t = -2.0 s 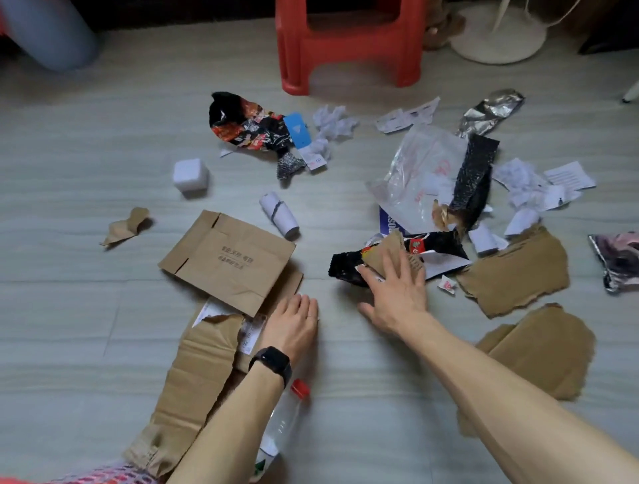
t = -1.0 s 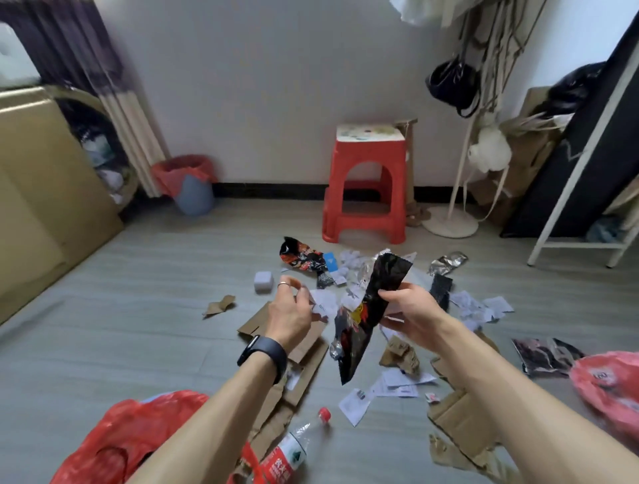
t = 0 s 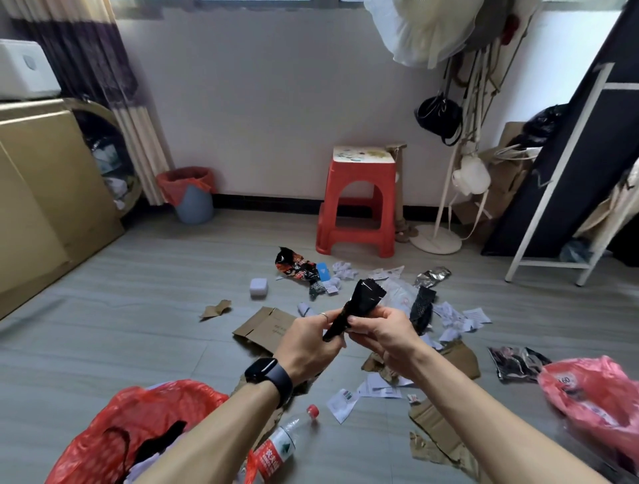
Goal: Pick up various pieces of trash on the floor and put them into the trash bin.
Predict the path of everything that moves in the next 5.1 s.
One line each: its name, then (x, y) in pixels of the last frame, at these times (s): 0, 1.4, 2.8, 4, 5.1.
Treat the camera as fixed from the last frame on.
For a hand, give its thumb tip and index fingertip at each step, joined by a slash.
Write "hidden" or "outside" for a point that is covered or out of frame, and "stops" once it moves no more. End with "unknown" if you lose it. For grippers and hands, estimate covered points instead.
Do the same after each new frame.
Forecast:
black snack wrapper: (356, 305) (325, 378) (336, 367) (331, 366) (331, 344)
left hand: (347, 336)/(352, 307) (335, 320)/(333, 298) (324, 322)/(334, 314) (326, 329)/(333, 329) (321, 330)/(317, 304)
right hand: (349, 324)/(346, 316) (345, 337)/(348, 310) (368, 331)/(354, 328) (344, 329)/(341, 317) (346, 329)/(346, 314)

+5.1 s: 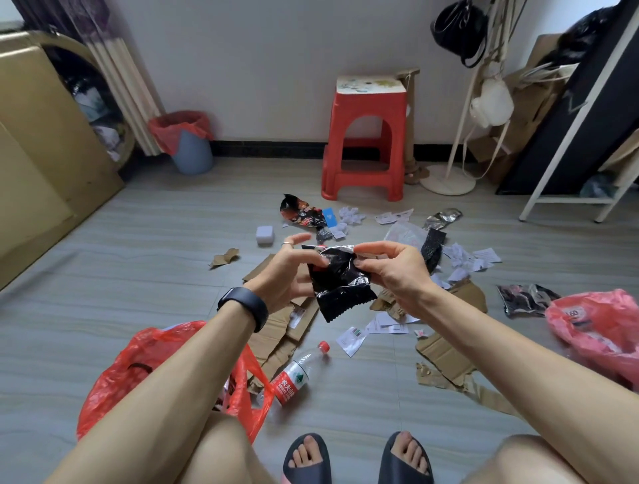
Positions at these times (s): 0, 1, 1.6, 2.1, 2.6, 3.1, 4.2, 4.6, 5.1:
black snack wrapper: (338, 281) (199, 295) (179, 389) (181, 391) hidden hidden hidden hidden hidden
bunch of white paper scraps: (387, 323) (387, 323) (387, 323) (387, 323) (387, 323) (387, 323) (382, 325) (377, 323) (368, 322)
left hand: (328, 266)/(323, 242) (205, 298)/(201, 279) (230, 409)/(209, 381) (224, 413)/(206, 376) (196, 396)/(194, 366) (314, 284)/(313, 282) (350, 340)/(347, 335) (350, 346)/(350, 345) (351, 346)/(348, 349)
right hand: (355, 265)/(354, 251) (277, 311)/(276, 293) (218, 376)/(218, 321) (235, 372)/(224, 321) (223, 360)/(221, 326) (355, 281)/(351, 270) (391, 350)/(386, 330) (383, 337)/(383, 324) (379, 330)/(377, 325)

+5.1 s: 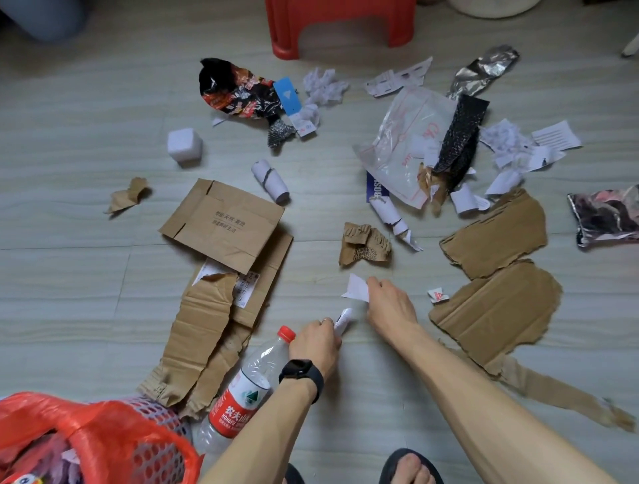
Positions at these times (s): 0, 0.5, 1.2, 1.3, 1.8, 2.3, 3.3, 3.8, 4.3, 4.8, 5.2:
white printed label: (342, 321) (340, 343) (177, 287) (51, 317) outside outside hidden hidden hidden hidden hidden
bunch of white paper scraps: (358, 288) (437, 313) (323, 322) (230, 359) outside outside hidden hidden hidden hidden hidden
translucent white plastic bag: (406, 143) (406, 143) (406, 143) (406, 143) (406, 143) (406, 143) (406, 143) (406, 143) (405, 145) (331, 179) (325, 217)
rolled white paper: (393, 221) (393, 221) (393, 221) (393, 221) (393, 221) (393, 221) (393, 221) (393, 221) (389, 220) (388, 261) (390, 283)
blue card with white lettering: (375, 188) (375, 188) (375, 188) (375, 188) (375, 188) (375, 188) (375, 188) (375, 188) (365, 218) (354, 252) (345, 280)
left hand: (333, 331)/(330, 332) (330, 354)/(327, 357) (168, 299)/(152, 316) (47, 329)/(19, 358) outside outside (300, 347)/(309, 310) (342, 265)/(342, 241) (371, 192)/(395, 165) (346, 235)/(349, 228) (333, 273)/(330, 274)
right hand: (375, 297)/(373, 287) (424, 295)/(440, 301) (297, 314)/(310, 305) (187, 356)/(203, 337) outside outside/(48, 483) (440, 329)/(441, 287) (414, 259)/(415, 231) (390, 244)/(389, 216) (407, 270)/(401, 259) (411, 288)/(409, 290)

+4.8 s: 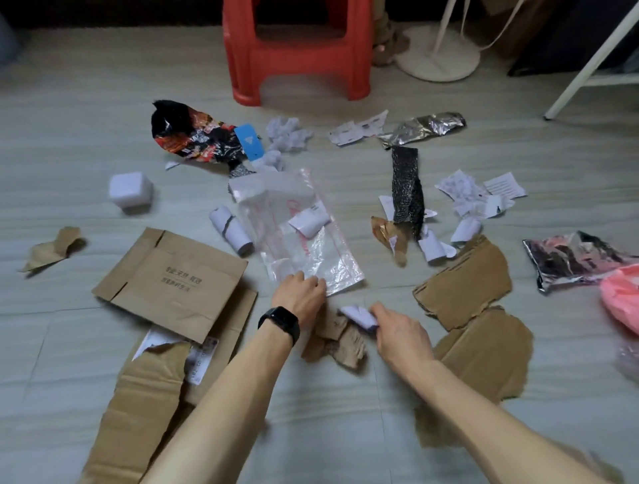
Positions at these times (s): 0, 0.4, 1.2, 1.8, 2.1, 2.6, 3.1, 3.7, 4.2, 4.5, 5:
translucent white plastic bag: (297, 230) (291, 273) hidden hidden hidden hidden hidden hidden hidden hidden hidden
rolled white paper: (360, 317) (365, 343) outside outside outside stops
blue card with white lettering: (325, 313) (315, 344) (300, 373) stops
left hand: (314, 291)/(318, 281) (303, 337)/(299, 336) unknown
right hand: (382, 328)/(374, 315) (389, 350)/(386, 351) unknown

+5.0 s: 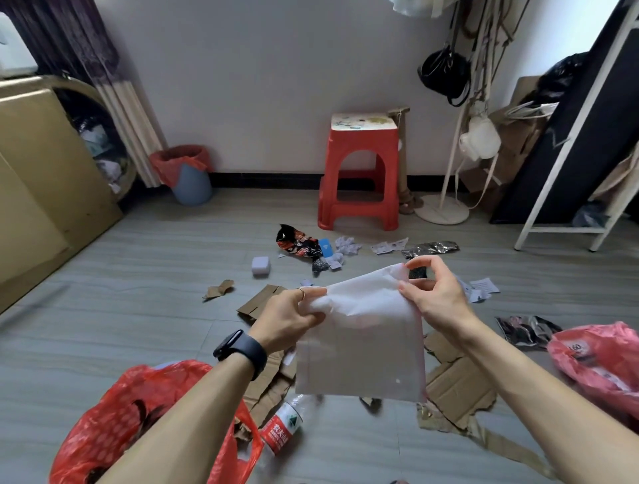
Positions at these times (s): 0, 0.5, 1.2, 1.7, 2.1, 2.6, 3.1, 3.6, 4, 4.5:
translucent white plastic bag: (361, 337) (346, 335) (360, 326) (353, 322) (335, 329) (338, 324) (254, 312) (161, 352) (134, 442) (166, 439)
left hand: (325, 315)/(326, 291) (309, 307)/(311, 307) (340, 323)/(335, 290) (324, 316)/(324, 294) (317, 315)/(312, 318) (325, 313)/(324, 293) (256, 298)/(258, 286) (170, 359)/(169, 337) (196, 451)/(172, 417) (215, 465)/(189, 439)
right hand: (398, 283)/(404, 269) (372, 323)/(374, 302) (384, 289)/(392, 292) (370, 331)/(373, 286) (376, 306)/(380, 311) (367, 307)/(365, 305) (279, 309)/(269, 301) (197, 378)/(217, 332) (204, 423)/(218, 371) (210, 416)/(223, 374)

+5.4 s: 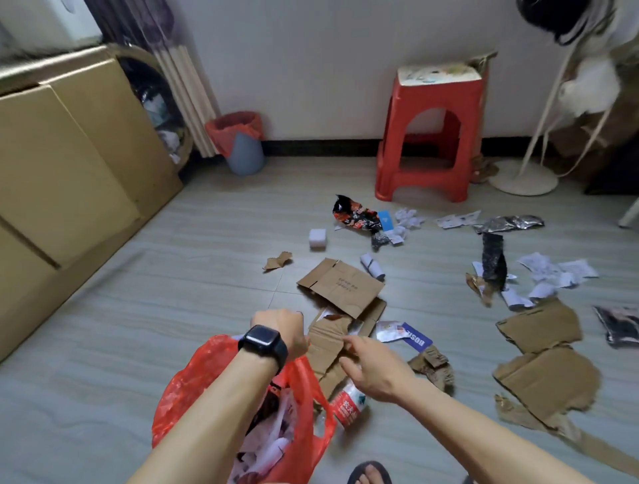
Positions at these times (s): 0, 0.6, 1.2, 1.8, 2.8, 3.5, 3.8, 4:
blue card with white lettering: (415, 337) (415, 337) (414, 335) (358, 312) (264, 418) hidden hidden hidden
small shiny white packet: (390, 331) (396, 323) (400, 336) (309, 307) hidden hidden hidden hidden
left hand: (307, 330)/(295, 324) (401, 341)/(395, 328) (389, 332)/(391, 335) (301, 300)/(306, 296) (276, 413)/(254, 389) (490, 310)/(481, 288) (540, 363)/(531, 344) (557, 383)/(548, 365)
right hand: (340, 356)/(344, 345) (435, 338)/(440, 335) (419, 341)/(432, 335) (363, 301)/(363, 311) (298, 416)/(298, 409) (546, 326)/(539, 313) outside outside

